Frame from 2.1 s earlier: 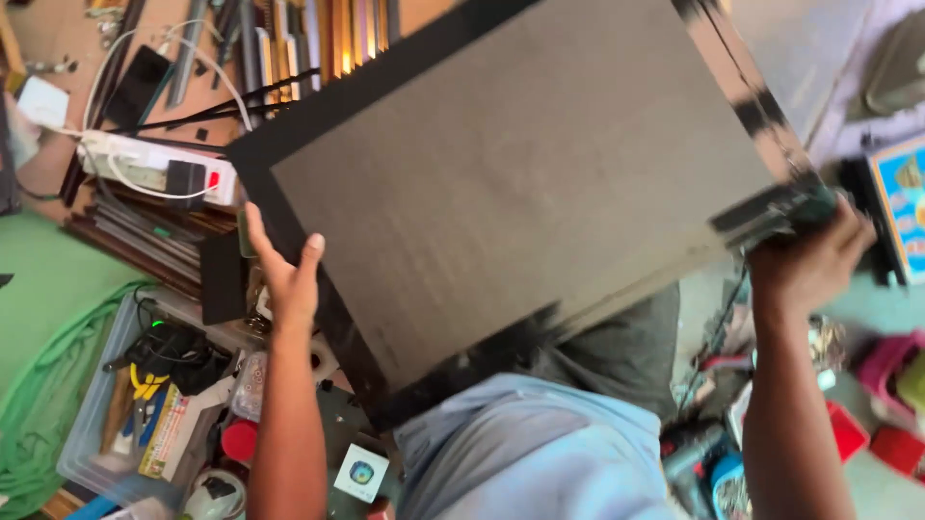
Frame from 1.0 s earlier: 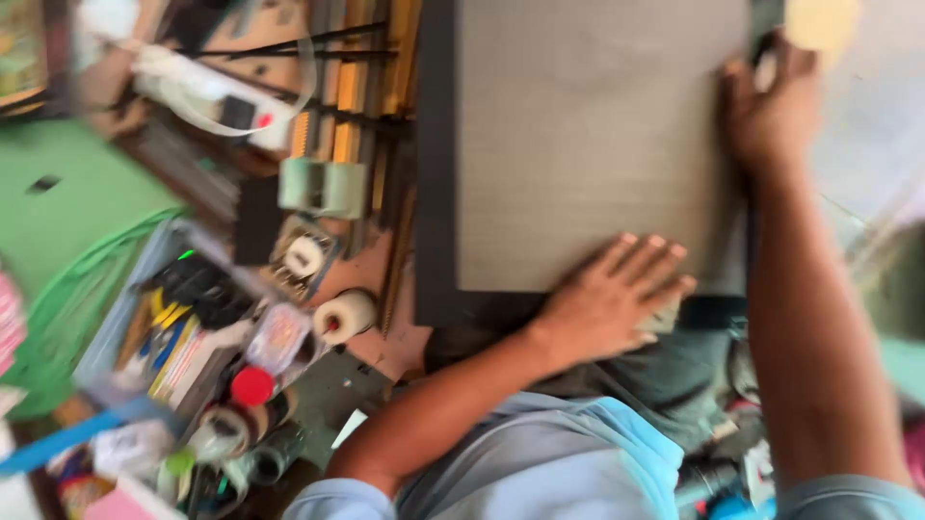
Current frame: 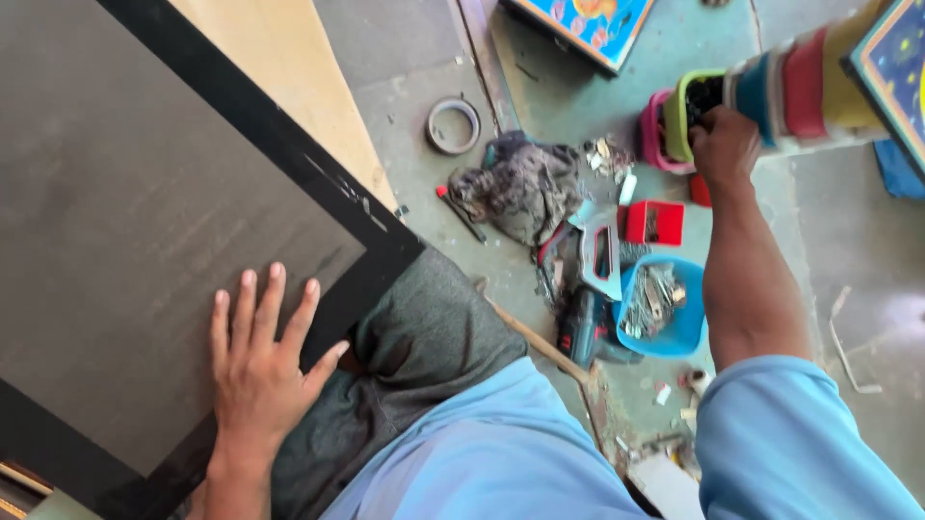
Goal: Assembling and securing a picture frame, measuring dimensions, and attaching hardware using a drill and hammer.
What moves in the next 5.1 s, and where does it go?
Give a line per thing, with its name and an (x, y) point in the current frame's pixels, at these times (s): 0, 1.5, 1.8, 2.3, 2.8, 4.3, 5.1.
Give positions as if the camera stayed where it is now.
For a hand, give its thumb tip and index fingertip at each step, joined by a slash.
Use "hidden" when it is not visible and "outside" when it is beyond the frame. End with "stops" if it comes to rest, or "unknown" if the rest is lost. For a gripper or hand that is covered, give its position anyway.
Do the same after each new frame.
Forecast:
large black-edged picture frame: (123, 231) (128, 244) (137, 235) (66, 259) (71, 287) (98, 276) (96, 271)
crumpled gray rag: (520, 191) (542, 219) (551, 334) (551, 334) (551, 334) (528, 350) (551, 421)
hammer: (535, 339) (535, 339) (535, 339) hidden hidden hidden (500, 314)
left hand: (343, 348)/(313, 286) (345, 305)/(303, 241) (349, 299)/(311, 231) (350, 302)/(318, 243) (338, 279)/(326, 264) (346, 315)/(317, 250) (341, 313)/(309, 251)
right hand: (692, 126)/(700, 115) (575, 222)/(566, 209) (584, 232)/(580, 218) (588, 190)/(596, 191) (429, 233)/(429, 233) (503, 300)/(511, 277) (510, 348)/(501, 330)

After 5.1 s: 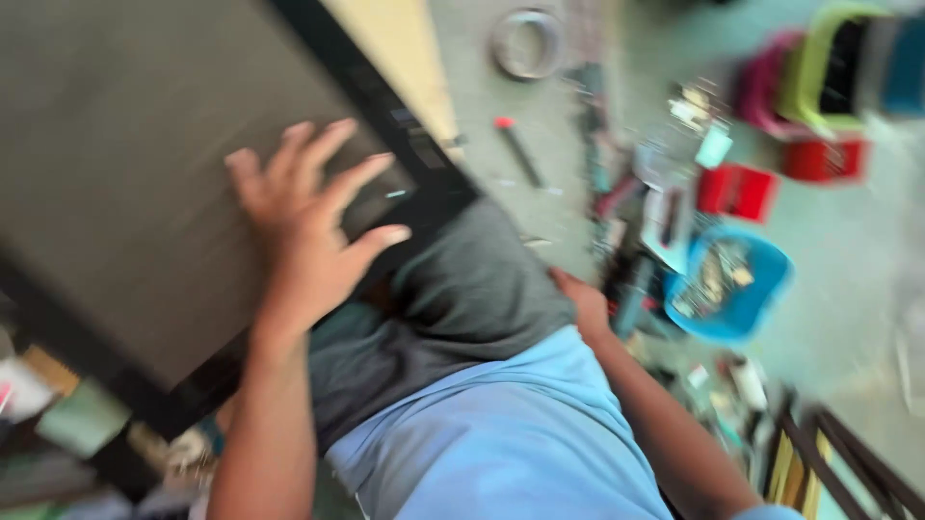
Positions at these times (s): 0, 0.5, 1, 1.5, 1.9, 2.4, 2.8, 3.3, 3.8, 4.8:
large black-edged picture frame: (166, 152) (135, 185) (150, 193) (164, 199) (144, 189) (214, 162) (168, 174) (182, 189) (191, 194) (197, 191)
crumpled gray rag: (604, 358) (620, 402) stops
hammer: (546, 260) (569, 190) (461, 193) (544, 193) (634, 163) (546, 252) stops
cordless drill: (630, 293) (630, 293) (630, 293) (630, 293) (630, 293) (630, 293) (613, 298) (569, 182) (517, 142) (423, 192)
small black rubber foot: (395, 195) (389, 192) (371, 185) (364, 195) (364, 195) (401, 160) (386, 163) (378, 178) (382, 178) (401, 176)
left hand: (402, 230)/(377, 158) (399, 207)/(389, 187) (397, 200)/(382, 181) (404, 224)/(331, 117) (400, 223)/(355, 126) (411, 174)/(410, 160) (409, 174)/(401, 158) (410, 186)/(402, 167) (407, 183)/(402, 173) (405, 168)/(405, 168)
right hand: (550, 297)/(542, 278) (570, 226)/(577, 202) (512, 222)/(495, 180) (525, 232)/(503, 191) (597, 219)/(597, 223) (617, 309)/(629, 279) (615, 329)/(638, 291) (597, 222)/(588, 191) (593, 187)/(536, 168) (575, 217)/(546, 168)

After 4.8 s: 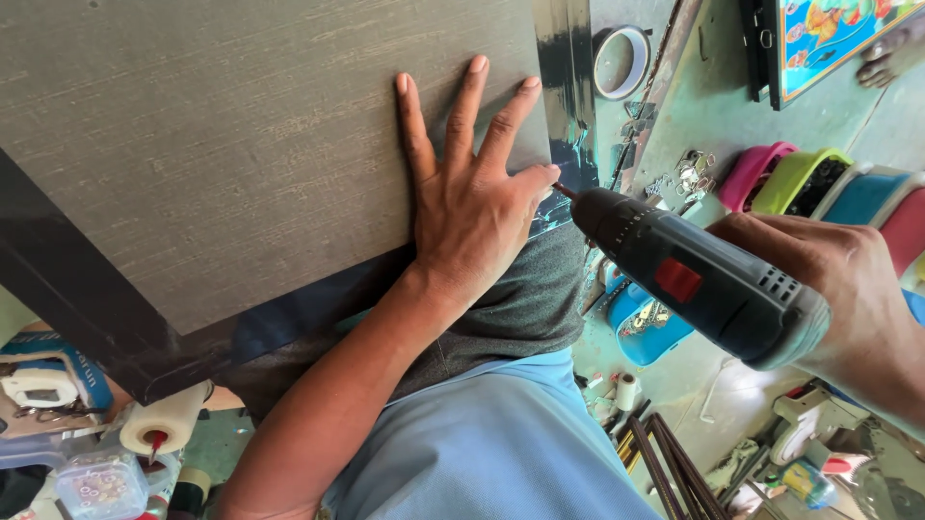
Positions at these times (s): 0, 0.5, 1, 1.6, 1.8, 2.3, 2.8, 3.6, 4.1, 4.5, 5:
large black-edged picture frame: (267, 101) (326, 103) (219, 98) (355, 70) (388, 71) (409, 83) (409, 105) (374, 84) (413, 83) (391, 75) outside
cordless drill: (694, 277) (814, 365) (605, 361) (594, 366) (594, 366) (594, 366) (594, 366) (594, 366) hidden hidden hidden
small black rubber foot: (569, 205) (584, 210) (659, 150) stops
small black rubber foot: hidden hidden hidden hidden hidden (333, 274) (318, 276) (291, 279) (297, 272) (303, 268) (302, 266)
left hand: (546, 184)/(548, 185) (568, 221)/(581, 202) (68, 329)/(30, 329) (228, 266)/(107, 241) (197, 240)/(47, 194) (257, 301)/(218, 258) (312, 315)/(265, 276) (311, 300)/(249, 270) (301, 286)/(265, 263) (308, 277)/(285, 268) (309, 275)/(281, 262)
right hand: (722, 310)/(715, 256) (658, 302)/(669, 270) (586, 337)/(587, 317) (683, 197)/(686, 193) (679, 188)/(686, 187) (346, 301)/(356, 286) (673, 166)/(669, 162) (670, 179)/(672, 181) (753, 157)/(756, 155) (364, 250)/(359, 250) (304, 262)/(313, 251)

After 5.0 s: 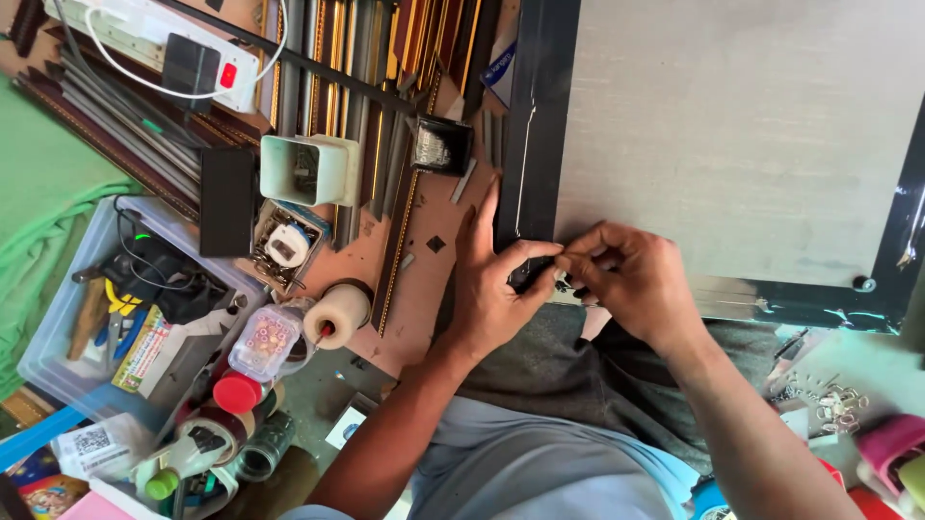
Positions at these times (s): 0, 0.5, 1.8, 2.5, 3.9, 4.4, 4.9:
large black-edged picture frame: (737, 116) (730, 117) (692, 125) (755, 114) (787, 129) (776, 136) (777, 137)
cordless drill: hidden hidden hidden (773, 314) (762, 314) (752, 311) (756, 309)
small black rubber foot: (558, 261) (558, 264) (553, 247) (575, 246) stops
left hand: (557, 270)/(553, 250) (553, 271)/(553, 248) (549, 254)/(549, 235) (574, 254)/(572, 235) (581, 258)/(577, 239) stops
right hand: (565, 258)/(568, 257) (602, 271)/(604, 276) outside (771, 368)/(764, 317) (758, 382)/(769, 310) (744, 382)/(759, 318) (743, 376)/(754, 300)

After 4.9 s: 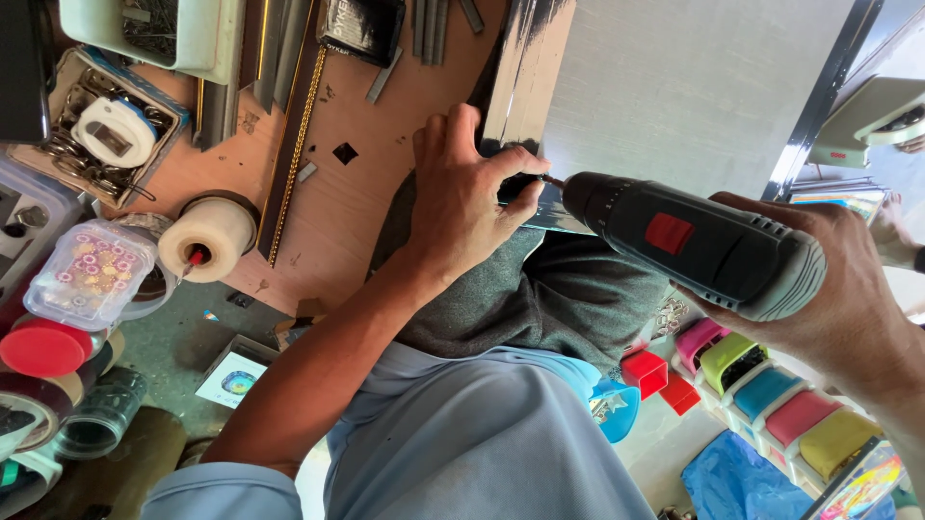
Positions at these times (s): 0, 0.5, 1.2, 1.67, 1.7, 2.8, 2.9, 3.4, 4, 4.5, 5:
large black-edged picture frame: (687, 79) (680, 83) (643, 28) (576, 10) (579, 10) outside outside outside (284, 28) (413, 101) (413, 101)
cordless drill: (691, 243) (687, 245) (617, 336) hidden hidden hidden hidden (520, 307) stops
white and blue tape measure: (114, 131) (114, 131) (114, 131) (22, 140) (16, 144) outside (805, 21) (565, 217) (633, 317) (623, 264) (677, 373)
small black rubber foot: (542, 178) (539, 176) outside stops
left hand: (538, 189)/(540, 164) (536, 188)/(539, 163) (482, 204)/(459, 120) (57, 146)/outside (62, 144)/outside outside outside outside outside (638, 259)/(635, 235) outside
right hand: (689, 305)/(702, 235) (685, 306)/(696, 238) (610, 339)/(628, 343) (710, 226)/(702, 234) (725, 202)/(719, 209) outside outside (606, 194)/(572, 168) (647, 312)/(621, 273) (594, 266)/(631, 244) (619, 350)/(641, 324)

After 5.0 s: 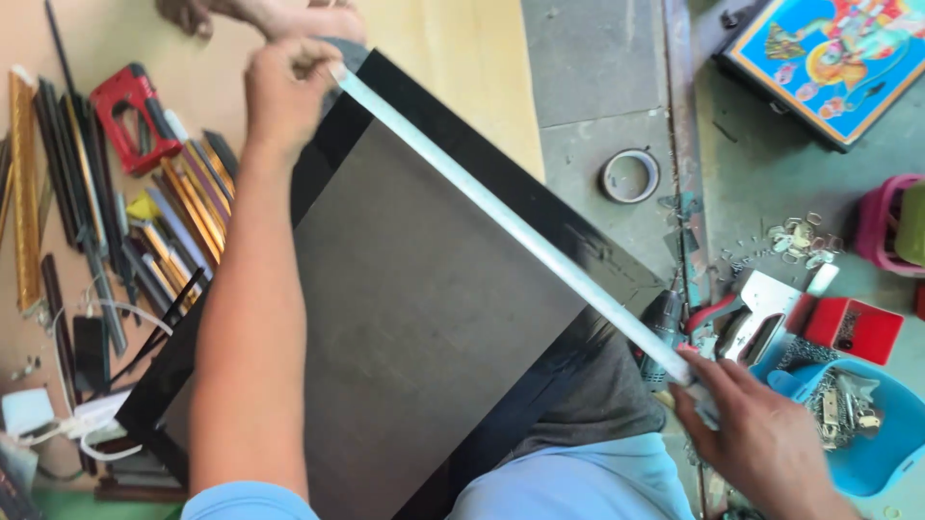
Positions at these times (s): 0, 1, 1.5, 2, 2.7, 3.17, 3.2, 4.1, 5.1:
white and blue tape measure: (704, 397) (709, 351) (693, 367) (684, 362) (696, 349) (701, 349) (700, 348) (682, 346) (676, 349)
left hand: (348, 70)/(342, 64) (368, 80)/(372, 72) (389, 84)/(387, 71) (394, 81)/(388, 73) (389, 94)/(389, 82) (489, 167)/(480, 167) (495, 170)/(484, 170) (503, 179)/(498, 173) (506, 195)/(492, 184)
right hand: (666, 389)/(679, 341) (678, 381)/(653, 337) (672, 403)/(655, 358) (664, 396)/(648, 352) (669, 388)/(648, 336) (674, 389)/(654, 336) (675, 389)/(654, 336) (664, 384)/(642, 336) (658, 387)/(639, 338)

